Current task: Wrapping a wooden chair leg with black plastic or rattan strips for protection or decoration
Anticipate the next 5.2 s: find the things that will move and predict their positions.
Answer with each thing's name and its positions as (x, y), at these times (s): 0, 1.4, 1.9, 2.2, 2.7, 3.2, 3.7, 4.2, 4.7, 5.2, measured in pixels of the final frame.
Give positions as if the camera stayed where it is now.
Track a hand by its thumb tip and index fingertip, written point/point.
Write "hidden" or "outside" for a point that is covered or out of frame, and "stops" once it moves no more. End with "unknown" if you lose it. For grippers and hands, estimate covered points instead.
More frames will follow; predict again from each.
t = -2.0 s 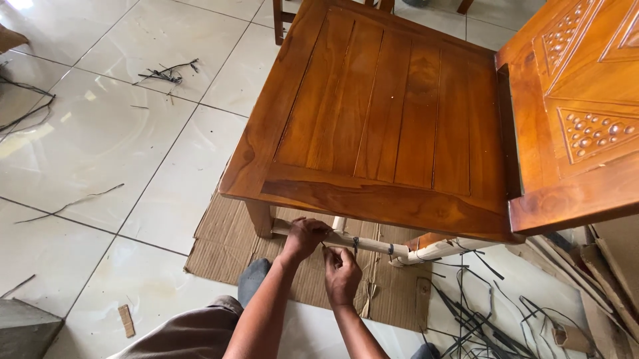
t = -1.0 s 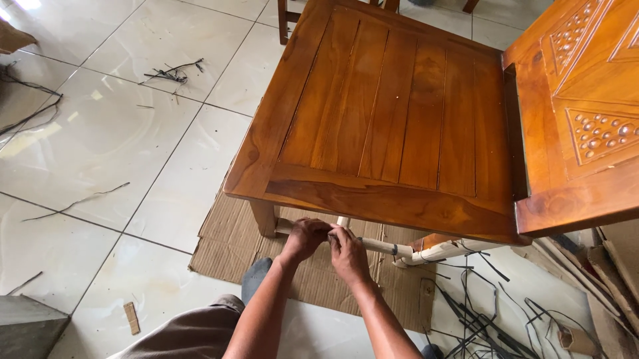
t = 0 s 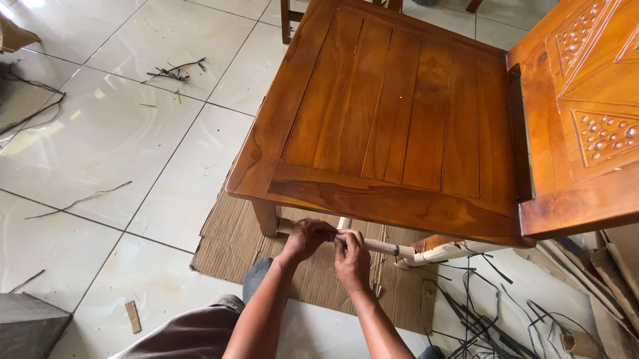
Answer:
left hand: (330, 238)/(335, 235) (329, 237)/(334, 233) (325, 221)/(331, 222) (331, 233)/(330, 234) (328, 230)/(325, 230) (325, 223)/(322, 226) (326, 224)/(320, 229) (329, 229)/(325, 231) (332, 231)/(327, 234) (325, 236)/(330, 235)
right hand: (335, 241)/(336, 240) (338, 239)/(337, 239) (334, 235)/(331, 240) (334, 233)/(333, 239) (333, 253)/(327, 251) (333, 255)/(329, 251) (330, 254)/(327, 246) (335, 246)/(331, 239) (327, 239)/(331, 239) (331, 238)/(332, 240)

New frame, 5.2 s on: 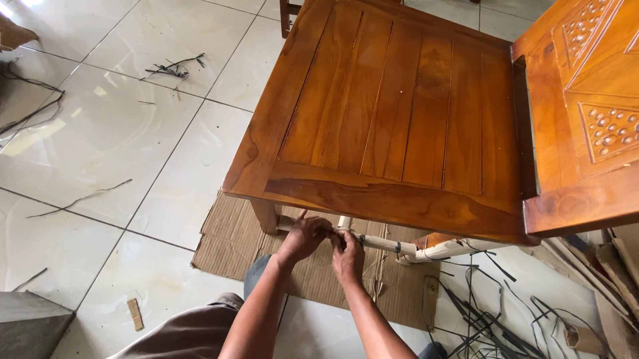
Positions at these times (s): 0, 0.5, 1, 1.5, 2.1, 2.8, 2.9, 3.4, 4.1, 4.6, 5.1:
left hand: (326, 234)/(330, 233) (329, 236)/(327, 233) (329, 237)/(328, 234) (328, 236)/(328, 233) (329, 235)/(329, 232) (330, 234)/(331, 232) (330, 234)/(332, 232) (328, 230)/(329, 229) (326, 231)/(327, 228) (325, 261)/(323, 239) (365, 294)/(366, 295)
right hand: (331, 236)/(332, 237) (332, 235)/(339, 235) (331, 235)/(333, 237) (335, 240)/(335, 239) (332, 238)/(331, 236) (330, 240)/(330, 238) (331, 240)/(331, 238) (331, 252)/(333, 249) (328, 264)/(331, 263) (340, 296)/(339, 295) (389, 304)/(391, 306)

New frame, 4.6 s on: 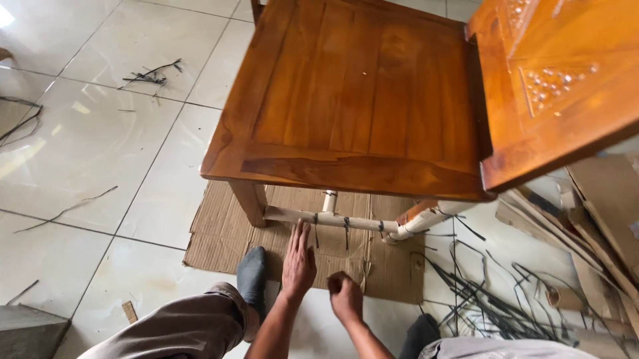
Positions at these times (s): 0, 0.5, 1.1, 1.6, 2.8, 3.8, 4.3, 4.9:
black plastic strip: hidden hidden hidden (455, 301) (409, 275) (371, 275) (368, 272) (345, 265)
left hand: (311, 247)/(307, 227) (354, 276)/(354, 278) (380, 292)/(382, 292) (385, 293)/(385, 293) (408, 271)/(406, 270) (373, 269)/(371, 263) (355, 244)/(350, 234) (319, 223)/(314, 213)
right hand: (330, 282)/(329, 280) (378, 285)/(380, 287) (471, 308)/(468, 307) (457, 327)/(454, 327) (408, 279)/(405, 275) (373, 289)/(373, 286) (395, 312)/(398, 313) (410, 316)/(408, 320)

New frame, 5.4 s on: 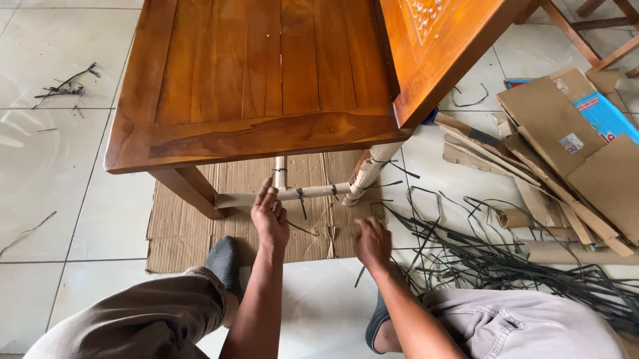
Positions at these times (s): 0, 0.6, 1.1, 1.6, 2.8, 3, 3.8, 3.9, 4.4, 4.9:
black plastic strip: (296, 226) (289, 219) (278, 243) (265, 221) (262, 220) (262, 219) (248, 211) (248, 208) (245, 190) (247, 184)
left hand: (270, 189)/(265, 179) (282, 202)/(277, 194) (244, 205)/(247, 194) (246, 198)/(245, 194) (255, 189)/(251, 195) (253, 187)/(251, 193) (238, 195)/(240, 191) stops
right hand: (361, 233)/(356, 223) (293, 223)/(295, 223) (284, 245)/(288, 250) (271, 218)/(267, 219) (263, 202)/(264, 215) (262, 203)/(261, 212) (251, 224)/(254, 215) (260, 216)/(259, 210) (246, 185)/(252, 191) (246, 183)/(254, 188)

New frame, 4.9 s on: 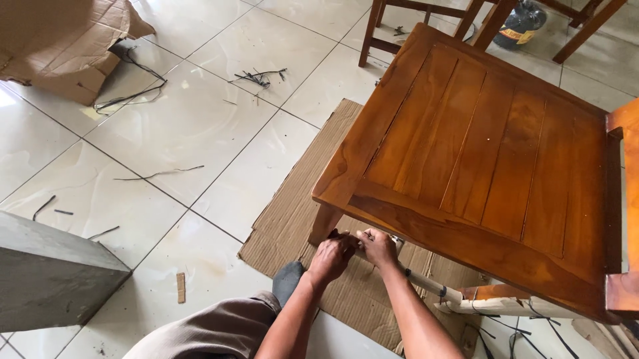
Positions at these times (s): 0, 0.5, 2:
black plastic strip: (361, 239) (360, 243) (353, 254)
right hand: (356, 234)/(358, 241) (360, 231)/(361, 240) (353, 266)/(356, 262)

